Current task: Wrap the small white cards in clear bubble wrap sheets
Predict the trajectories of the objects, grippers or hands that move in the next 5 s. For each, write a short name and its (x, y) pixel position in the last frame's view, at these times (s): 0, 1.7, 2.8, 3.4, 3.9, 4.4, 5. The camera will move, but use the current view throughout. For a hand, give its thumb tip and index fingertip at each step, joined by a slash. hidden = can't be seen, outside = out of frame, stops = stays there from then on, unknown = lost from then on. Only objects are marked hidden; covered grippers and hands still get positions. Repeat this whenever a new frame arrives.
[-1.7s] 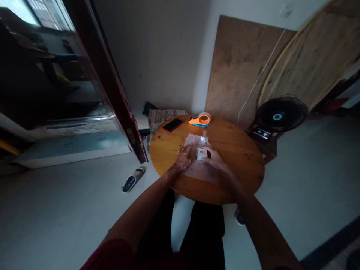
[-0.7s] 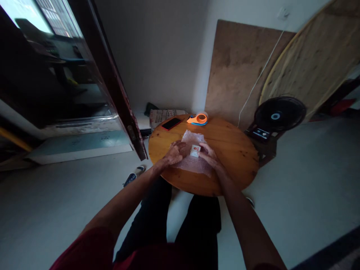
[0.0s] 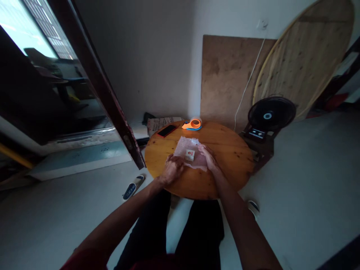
left hand: (182, 166)/(185, 165) (186, 150)/(186, 151) (191, 148)/(190, 148) (191, 154)/(190, 154) (191, 153)/(190, 153) (191, 154)/(192, 152) (189, 153)/(191, 150)
right hand: (201, 147)/(198, 146) (193, 156)/(190, 153) (193, 156)/(191, 152) (200, 151)/(201, 148) (202, 155)/(208, 150) unknown

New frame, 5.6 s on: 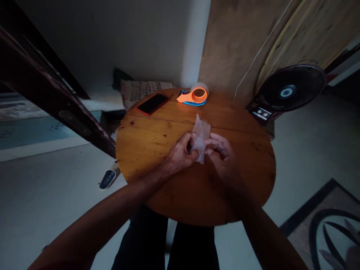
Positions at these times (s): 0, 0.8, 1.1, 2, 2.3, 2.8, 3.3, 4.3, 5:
clear bubble wrap sheet: (200, 140) (200, 142) (202, 141) (204, 140) (202, 140) (201, 139) (202, 136) (196, 151) (194, 155)
left hand: (195, 151)/(198, 140) (195, 152)/(202, 138) (196, 153)/(205, 141) (196, 153)/(205, 143) (196, 153)/(205, 143) (196, 154)/(207, 144) (196, 152)/(207, 143) (196, 150)/(198, 142) (191, 161)/(197, 147)
right hand: (208, 151)/(210, 136) (208, 140)/(201, 137) (214, 135)/(208, 131) (211, 130)/(213, 128) (203, 129)/(204, 131) (202, 130)/(204, 131) (204, 126)/(205, 126) (201, 153)/(197, 152) (198, 162)/(192, 157)

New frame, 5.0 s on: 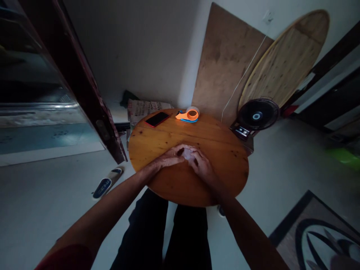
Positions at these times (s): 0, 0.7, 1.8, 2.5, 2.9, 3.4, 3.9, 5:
left hand: (187, 159)/(191, 149) (192, 151)/(191, 151) (193, 151)/(192, 148) (193, 150)/(192, 150) stops
right hand: (192, 160)/(188, 156) (194, 151)/(192, 150) (191, 153)/(188, 148) (193, 151)/(189, 149) (193, 151)/(189, 148) (192, 153)/(189, 145) (190, 153)/(188, 146) (207, 144)/(205, 140)

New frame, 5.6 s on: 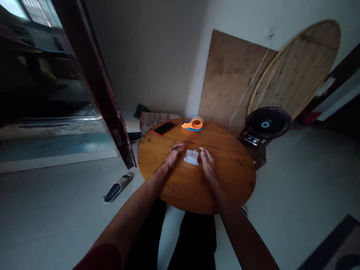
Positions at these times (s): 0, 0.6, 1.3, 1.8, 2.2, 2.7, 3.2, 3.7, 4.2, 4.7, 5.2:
right hand: (203, 152)/(199, 148) (200, 153)/(199, 149) (209, 150)/(204, 151) (207, 150)/(200, 149) (203, 150)/(195, 148) (201, 150)/(196, 148) (203, 149)/(197, 146) (200, 151)/(195, 149) (209, 148)/(207, 139) (203, 154)/(209, 146) (204, 151)/(207, 144)

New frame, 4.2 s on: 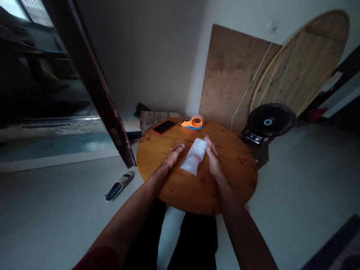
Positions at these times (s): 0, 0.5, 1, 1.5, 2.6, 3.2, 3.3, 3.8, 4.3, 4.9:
left hand: (185, 145)/(186, 148) (186, 147)/(187, 150) (190, 154)/(188, 153) (193, 159)/(191, 152) (177, 147)/(177, 139) (185, 155)/(188, 151) (185, 155)/(187, 154) (183, 153)/(187, 153) (187, 161)/(190, 147) (188, 170)/(190, 148)
right hand: (208, 147)/(207, 137) (203, 153)/(209, 145) (204, 150)/(207, 143) unknown

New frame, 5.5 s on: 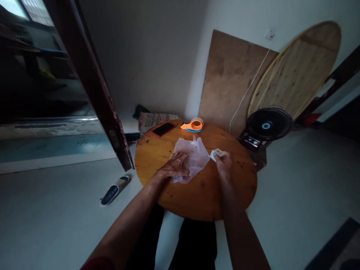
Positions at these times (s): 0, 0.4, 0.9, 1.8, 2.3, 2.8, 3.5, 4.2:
left hand: (187, 174)/(190, 155) (188, 175)/(191, 159) (187, 175)/(191, 161) (183, 164)/(187, 157) (182, 162)/(185, 157) (183, 163)/(187, 160) (192, 177)/(194, 162) (192, 178)/(194, 162)
right hand: (215, 153)/(221, 151) (213, 155)/(215, 150) (187, 166)/(184, 165) (200, 165)/(199, 160) (198, 166)/(197, 159) (204, 162)/(203, 161) (207, 160)/(205, 155) (216, 153)/(219, 146)

